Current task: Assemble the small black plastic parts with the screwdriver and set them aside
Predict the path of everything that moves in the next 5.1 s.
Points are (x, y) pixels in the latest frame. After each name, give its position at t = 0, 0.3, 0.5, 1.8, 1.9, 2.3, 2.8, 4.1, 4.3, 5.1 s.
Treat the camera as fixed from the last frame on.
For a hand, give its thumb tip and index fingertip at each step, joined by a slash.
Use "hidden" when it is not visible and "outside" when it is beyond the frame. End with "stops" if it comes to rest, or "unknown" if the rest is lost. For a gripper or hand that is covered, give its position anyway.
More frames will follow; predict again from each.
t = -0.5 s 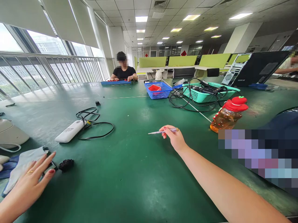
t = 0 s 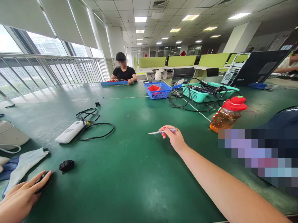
small silver screwdriver: (164, 131) (164, 132) (164, 131) (162, 129) (162, 129) (158, 142) (156, 144) (156, 144) (158, 142) (163, 133)
black plastic housing block: (67, 166) (67, 166) (67, 166) (146, 135) (148, 134) (146, 133) (145, 133) (145, 133) (145, 132) (147, 135)
right hand: (163, 127)/(160, 133) (162, 127)/(159, 133) (162, 127)/(159, 133) (160, 131)/(156, 129) (160, 131)/(156, 130) (154, 142)/(153, 143) (152, 144)/(153, 146) (152, 142)/(152, 145) (152, 140)/(152, 143) (158, 130)/(159, 135)

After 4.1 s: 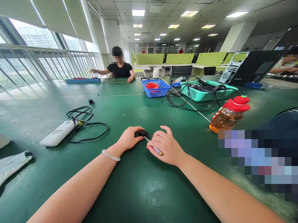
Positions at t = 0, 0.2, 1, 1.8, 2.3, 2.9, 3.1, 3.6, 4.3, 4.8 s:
small silver screwdriver: (154, 147) (156, 145) (162, 135) (156, 144) (158, 137) (158, 132) (158, 133) (157, 137) (160, 134) (157, 136)
black plastic housing block: (142, 134) (142, 134) (144, 136) (144, 137) (142, 135) (144, 136) (144, 136) (141, 133) (140, 153) (67, 167)
left hand: (143, 137)/(145, 131) (143, 137)/(144, 130) (145, 141)/(146, 132) (146, 142)/(147, 133) (145, 138)/(146, 131) (136, 132)/(139, 131) (142, 134)/(143, 131) (145, 136)/(144, 127) (143, 157)/(144, 154) (76, 166)/(76, 163)
right hand: (150, 145)/(150, 148) (150, 143)/(150, 146) (157, 132)/(157, 137) (151, 143)/(151, 146) (154, 136)/(153, 139) (157, 134)/(153, 131) (155, 135)/(151, 131) (155, 137)/(152, 138) (157, 134)/(154, 136) (154, 137)/(152, 140)

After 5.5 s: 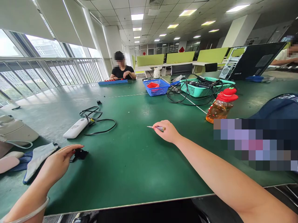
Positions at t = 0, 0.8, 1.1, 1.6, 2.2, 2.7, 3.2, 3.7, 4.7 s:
small silver screwdriver: (157, 128) (157, 128) (157, 128) (157, 128) (157, 129) (156, 128) (159, 126) (160, 130) (159, 133)
black plastic housing block: (81, 155) (81, 159) (79, 159) (81, 159) (81, 155) (82, 156) (142, 130) (148, 126) (148, 126)
left hand: (73, 150)/(83, 147) (77, 153)/(81, 149) (72, 154)/(76, 152) (75, 156)/(75, 148) (81, 154)/(84, 144) (80, 156)/(82, 148) (141, 132)/(143, 129) (150, 129)/(150, 122) (149, 129)/(150, 124)
right hand: (154, 128)/(153, 130) (154, 129)/(152, 131) (155, 128)/(153, 131) (155, 129)/(152, 131) (154, 129)/(152, 131) (154, 129)/(151, 131) (155, 126)/(155, 128) (154, 129)/(156, 133) (154, 132)/(157, 135)

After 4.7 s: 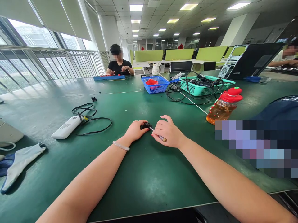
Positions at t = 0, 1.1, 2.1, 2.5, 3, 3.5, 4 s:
small silver screwdriver: (158, 135) (158, 134) (163, 125) (164, 127) (159, 131) (165, 122) (164, 123)
left hand: (148, 129)/(148, 123) (148, 129)/(149, 124) (148, 131)/(150, 123) (149, 132)/(150, 123) (149, 132)/(150, 123) (145, 125)/(148, 119) (140, 124)/(143, 124)
right hand: (153, 133)/(156, 137) (153, 132)/(154, 136) (157, 121)/(159, 127) (158, 121)/(159, 130) (153, 128)/(155, 134) (161, 118)/(160, 124) (161, 119)/(160, 123)

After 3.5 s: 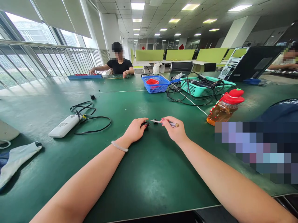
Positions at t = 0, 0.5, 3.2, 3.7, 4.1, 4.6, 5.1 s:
black plastic housing block: (145, 125) (144, 127) hidden (61, 169) (62, 167) (124, 135) (147, 127)
left hand: (145, 125)/(148, 119) (139, 124)/(143, 124) unknown

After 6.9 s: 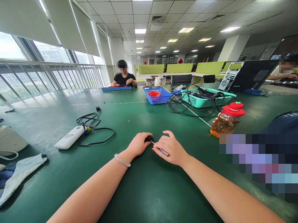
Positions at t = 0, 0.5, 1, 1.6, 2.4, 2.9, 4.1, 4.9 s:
small silver screwdriver: (160, 149) (163, 143) (164, 143) (164, 140) (168, 138) (167, 140) (167, 141) (170, 135)
left hand: (149, 142)/(153, 136) (151, 142)/(153, 136) (150, 142)/(153, 135) (150, 142)/(151, 130) (151, 144)/(155, 136) (152, 147)/(155, 137) (153, 147)/(157, 138) (145, 136)/(150, 131)
right hand: (155, 147)/(156, 151) (157, 141)/(158, 147) (157, 139)/(158, 145) (158, 139)/(158, 143) (163, 132)/(164, 142) (162, 132)/(164, 144) (161, 136)/(163, 147) (166, 130)/(165, 138)

